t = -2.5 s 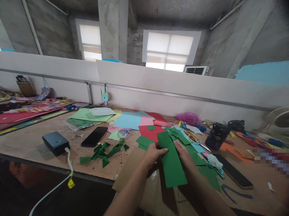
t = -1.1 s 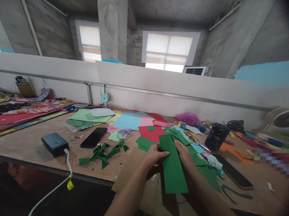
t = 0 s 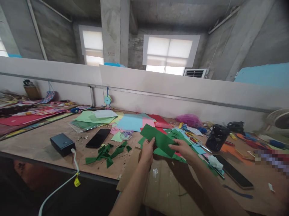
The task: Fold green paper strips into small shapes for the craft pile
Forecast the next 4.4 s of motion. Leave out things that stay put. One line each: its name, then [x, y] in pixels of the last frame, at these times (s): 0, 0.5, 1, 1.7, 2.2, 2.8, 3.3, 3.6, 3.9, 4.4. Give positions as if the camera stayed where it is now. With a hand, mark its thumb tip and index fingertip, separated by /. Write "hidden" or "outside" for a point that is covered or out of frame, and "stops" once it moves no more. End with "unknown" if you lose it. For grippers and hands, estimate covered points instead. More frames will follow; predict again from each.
left hand: [156, 137]/[155, 136] [159, 139]/[159, 141] [158, 138]/[156, 140] [165, 143]/[165, 144] [168, 148]/[166, 147] [166, 144]/[164, 144] [165, 144]/[164, 144] [166, 145]/[164, 146] [167, 146]/[165, 145] [170, 148]/[167, 146]
right hand: [169, 143]/[168, 143] [172, 146]/[169, 139] [173, 153]/[167, 140] [170, 146]/[172, 149] [170, 146]/[173, 148] [172, 145]/[173, 148] [174, 143]/[175, 148] [172, 146]/[173, 149] [169, 148]/[171, 151] [169, 148]/[171, 152]

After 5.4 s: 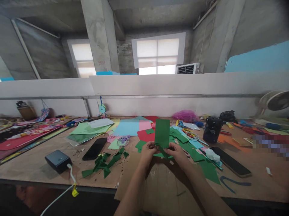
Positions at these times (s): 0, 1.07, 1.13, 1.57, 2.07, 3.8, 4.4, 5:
green paper strip: [162, 136] [165, 147] [167, 147] [167, 151] [167, 151] [171, 143] stops
left hand: [161, 148]/[159, 145] [161, 145]/[158, 150] [162, 146]/[159, 151] [162, 147]/[159, 152] [161, 145]/[159, 151] [163, 146]/[160, 150] [162, 145]/[160, 151] [163, 147]/[161, 152]
right hand: [164, 148]/[166, 149] [166, 148]/[164, 144] [166, 147]/[165, 144] [169, 146]/[168, 145] [170, 146]/[169, 147] unknown

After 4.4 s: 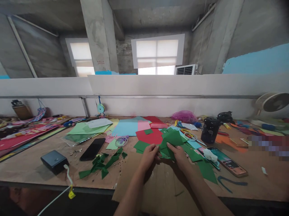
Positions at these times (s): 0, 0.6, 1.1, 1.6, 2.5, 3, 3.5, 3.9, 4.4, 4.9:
green paper strip: [169, 143] [170, 144] [170, 143] [168, 142] [168, 143] [169, 142] [167, 144] [165, 150] [170, 151] [164, 141]
right hand: [167, 144]/[164, 145] [167, 143]/[165, 148] [168, 141]/[165, 145] [165, 146]/[163, 147] [167, 144]/[165, 145] [166, 145]/[164, 146] [176, 136]/[176, 137] [163, 145]/[159, 145] [169, 139]/[171, 141] [164, 139]/[167, 143]

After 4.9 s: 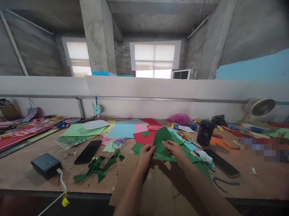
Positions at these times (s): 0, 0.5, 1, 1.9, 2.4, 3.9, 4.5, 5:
green paper strip: [163, 143] [165, 144] [165, 145] [169, 154] [160, 142] [158, 142] [156, 142] [159, 143]
small scissors: hidden hidden hidden hidden hidden [180, 146] [180, 150] [174, 149]
left hand: [157, 146]/[154, 151] [157, 146]/[156, 153] [159, 150]/[156, 154] [158, 149]/[156, 144] [153, 145]/[149, 144] [156, 146]/[154, 147] [155, 146]/[152, 145] [159, 149]/[157, 146]
right hand: [163, 141]/[165, 145] [163, 148]/[164, 151] [165, 147]/[164, 150] unknown

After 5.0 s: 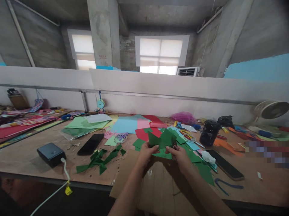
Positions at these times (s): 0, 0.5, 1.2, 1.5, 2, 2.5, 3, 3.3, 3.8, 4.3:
right hand: [166, 146]/[168, 152] [174, 147]/[171, 148] [172, 146]/[171, 154] [173, 146]/[171, 153] [172, 146]/[171, 154] [172, 146]/[170, 154] [170, 146]/[171, 154] [170, 146]/[174, 155] [169, 146]/[175, 156] [169, 145]/[175, 157]

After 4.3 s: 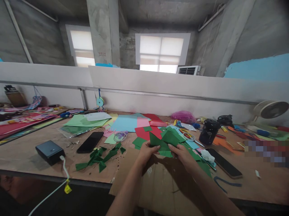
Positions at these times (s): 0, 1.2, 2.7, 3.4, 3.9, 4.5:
left hand: [162, 147]/[161, 145] [157, 141]/[156, 141] [159, 144]/[156, 147] [159, 143]/[157, 150] [161, 146]/[157, 152] [157, 143]/[153, 147]

